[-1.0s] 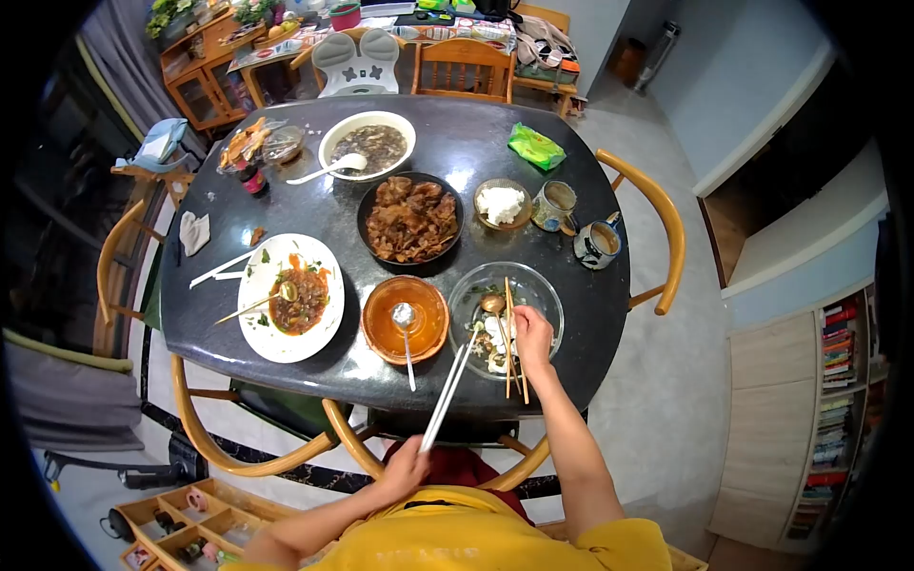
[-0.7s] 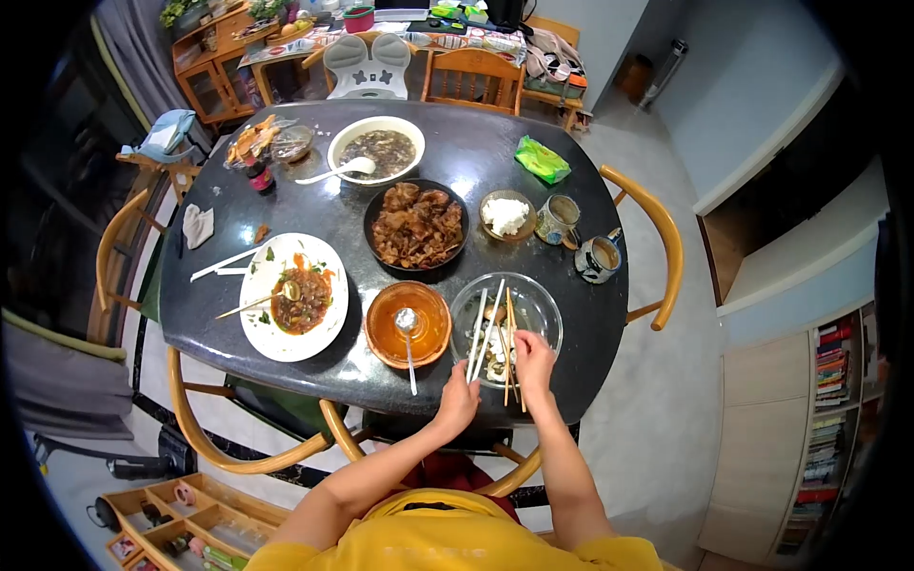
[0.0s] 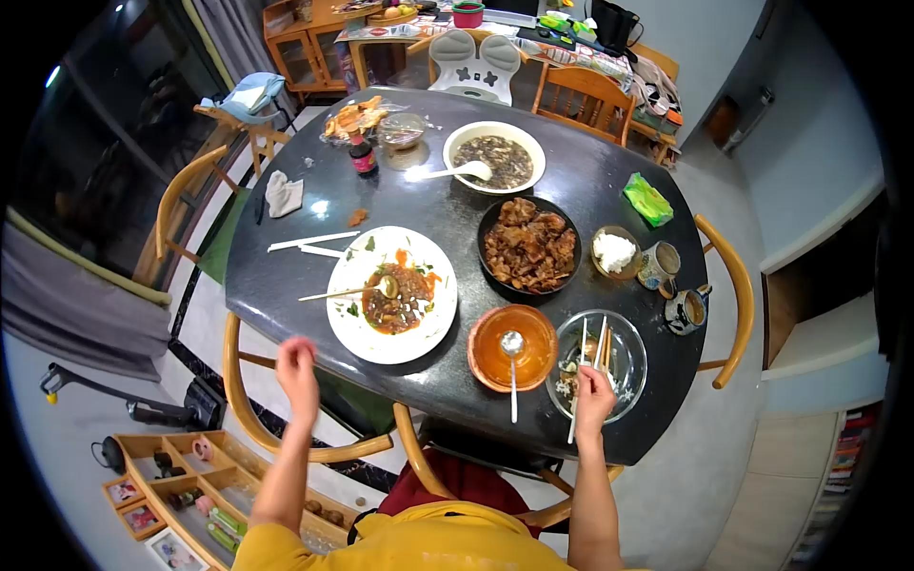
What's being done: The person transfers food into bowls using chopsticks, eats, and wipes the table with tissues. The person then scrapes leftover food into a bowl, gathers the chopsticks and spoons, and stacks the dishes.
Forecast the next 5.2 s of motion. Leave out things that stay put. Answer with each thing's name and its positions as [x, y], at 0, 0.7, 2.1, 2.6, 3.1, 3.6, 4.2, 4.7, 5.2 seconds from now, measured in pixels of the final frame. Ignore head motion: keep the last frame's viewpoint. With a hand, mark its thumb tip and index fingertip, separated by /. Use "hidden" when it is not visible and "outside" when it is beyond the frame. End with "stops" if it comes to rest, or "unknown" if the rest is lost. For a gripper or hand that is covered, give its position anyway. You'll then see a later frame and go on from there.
pair of wooden chopsticks: [607, 357] [571, 350] [603, 380] [626, 394] [660, 400] [660, 402] [616, 375] [612, 368] [600, 396]
pair of white chopsticks: [314, 244] [310, 253] [567, 288] [573, 415] [608, 416] [611, 394] [590, 376] [592, 375] [582, 393]
left hand: [304, 347]/[307, 346] [320, 252]/[320, 248] [545, 346]/[535, 340] [587, 406]/[588, 410] [607, 402]/[615, 408] [607, 400]/[612, 401] [583, 427]/[574, 408] [591, 440]/[588, 432] [564, 404]/[592, 413]
right hand: [583, 375]/[582, 370] [584, 376]/[586, 368] [612, 381]/[613, 371] [616, 401]/[616, 393] [586, 459]/[594, 445] [592, 448]/[597, 440] [572, 398]/[599, 382] [580, 411]/[602, 385] [618, 409]/[621, 406]

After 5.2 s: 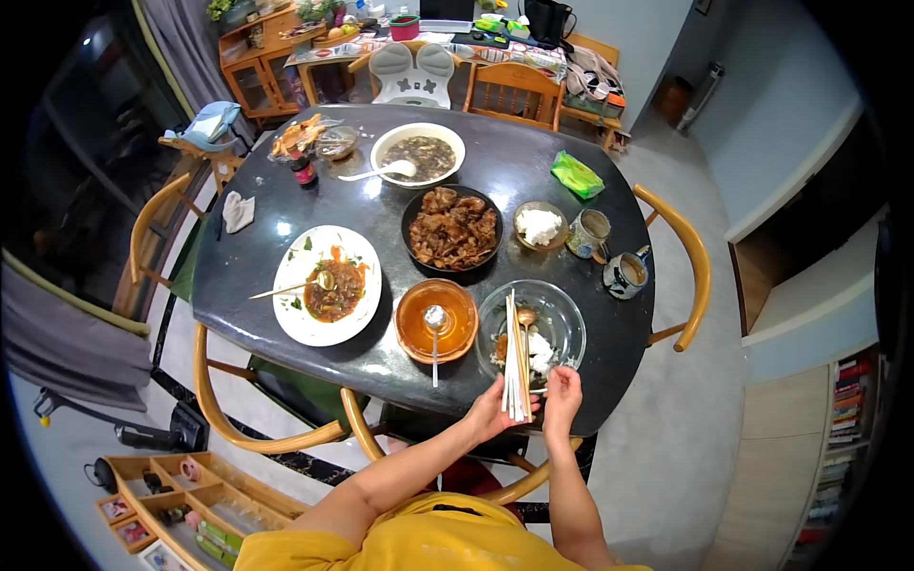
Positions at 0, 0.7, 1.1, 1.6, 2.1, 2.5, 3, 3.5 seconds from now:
left hand: [497, 373]/[529, 381] [499, 369]/[487, 368] [494, 369]/[483, 363] [438, 381]/[435, 370] [403, 349]/[407, 312] [391, 328]/[412, 309] [385, 296]/[415, 307] [399, 301]/[415, 314]
right hand: [553, 373]/[557, 371] [542, 380]/[529, 383] [532, 382]/[512, 383] [519, 394]/[503, 391] [519, 395]/[505, 391] [518, 393]/[504, 386] [532, 401]/[534, 405] [458, 309]/[474, 302]

